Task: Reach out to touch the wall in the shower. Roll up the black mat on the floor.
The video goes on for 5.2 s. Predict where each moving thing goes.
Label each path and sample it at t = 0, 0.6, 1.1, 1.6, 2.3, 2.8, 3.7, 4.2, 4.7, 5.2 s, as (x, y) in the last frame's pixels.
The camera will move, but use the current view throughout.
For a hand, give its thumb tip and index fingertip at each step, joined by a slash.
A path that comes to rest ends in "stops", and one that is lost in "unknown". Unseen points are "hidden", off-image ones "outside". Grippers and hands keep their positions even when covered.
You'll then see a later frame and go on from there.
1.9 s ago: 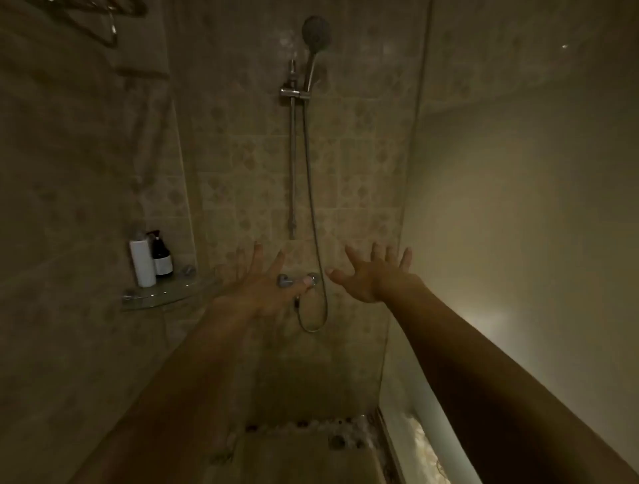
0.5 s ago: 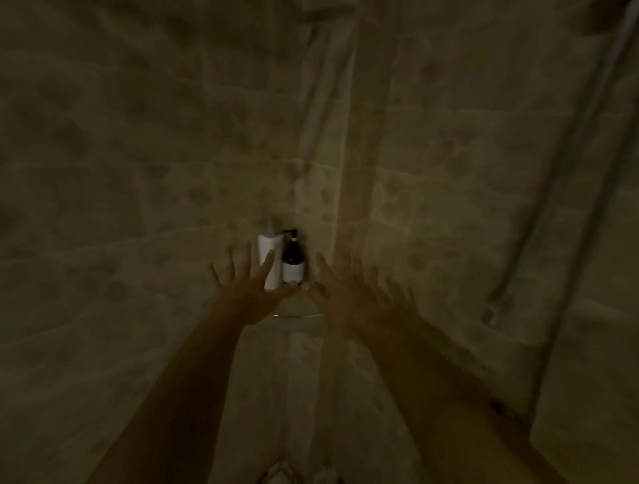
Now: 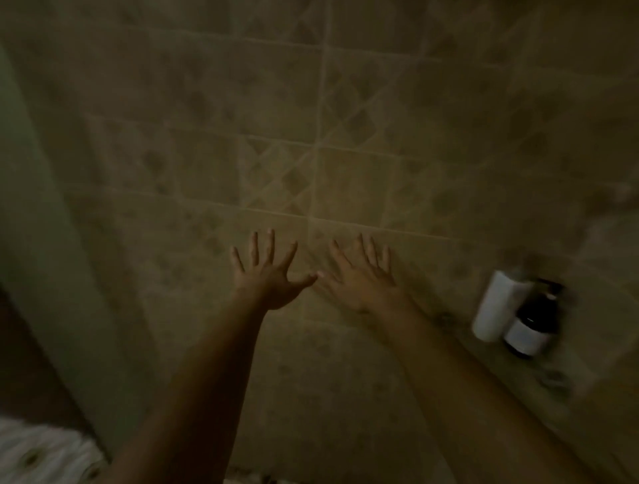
left hand: (321, 274)/(295, 237) (49, 436)/outside outside outside outside outside outside outside outside outside
right hand: (320, 269)/(333, 237) (48, 428)/(45, 377) outside outside outside outside outside outside outside outside

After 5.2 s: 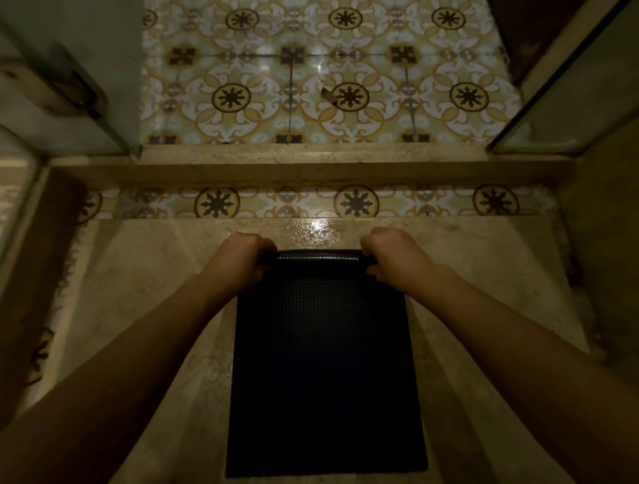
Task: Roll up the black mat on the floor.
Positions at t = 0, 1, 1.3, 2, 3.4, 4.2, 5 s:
black rubber mat: (323, 356) (323, 362) (324, 364) (324, 374) (325, 372) (325, 325) (324, 331)
left hand: (266, 265)/(277, 253) (266, 278)/(276, 266) (266, 283)/(276, 269) (263, 303)/(270, 291) (268, 315)/(276, 294) (267, 282)/(273, 269) (265, 296)/(279, 277)
right hand: (372, 268)/(368, 253) (381, 276)/(366, 257) (385, 282)/(368, 271) (386, 300)/(371, 288) (387, 316)/(381, 299) (391, 275)/(382, 258) (388, 295)/(379, 278)

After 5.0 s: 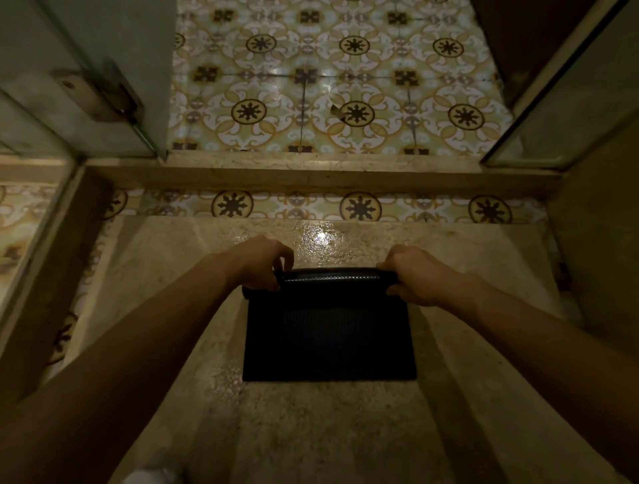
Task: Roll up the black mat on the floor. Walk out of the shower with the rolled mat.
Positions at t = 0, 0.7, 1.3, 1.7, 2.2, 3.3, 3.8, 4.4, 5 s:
black rubber mat: (329, 321) (329, 328) (329, 332) (329, 336) (328, 345) (332, 374) (310, 129) hidden hidden
left hand: (275, 286)/(288, 270) (272, 298)/(291, 280) (272, 310)/(290, 289) (276, 316)/(288, 299) (273, 337)/(286, 315) (282, 390)/(287, 353) (122, 176)/(160, 97) unknown
right hand: (388, 290)/(380, 274) (387, 306)/(380, 282) (393, 311)/(381, 289) (395, 320)/(380, 297) (390, 340)/(380, 313) (390, 411)/(378, 355) (498, 186)/(461, 91) unknown

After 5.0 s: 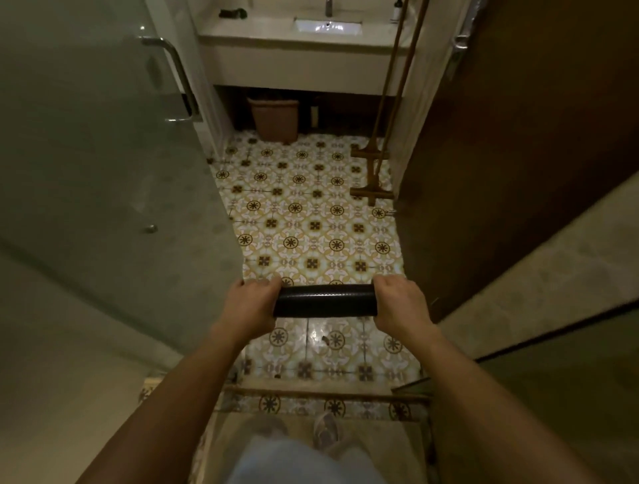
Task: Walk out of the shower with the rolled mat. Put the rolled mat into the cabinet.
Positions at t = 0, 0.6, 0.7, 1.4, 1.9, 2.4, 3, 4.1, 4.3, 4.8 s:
black rubber mat: (326, 300) (321, 187) (316, 168) (283, 93) (238, 66) (167, 50) (112, 33) outside outside (143, 19)
left hand: (275, 316)/(278, 296) (283, 197)/(285, 183) (278, 177)/(281, 165) (257, 104)/(256, 94) (222, 81)/(217, 70) (154, 66)/(144, 54) (95, 41)/(89, 36) outside outside/(97, 5) (123, 10)/(126, 19)
right hand: (382, 316)/(378, 297) (358, 202)/(359, 183) (351, 180)/(350, 163) (310, 96)/(306, 82) (263, 66)/(255, 55) (192, 47)/(183, 38) (138, 34)/(129, 26) outside outside/(143, 3) (162, 18)/(166, 24)

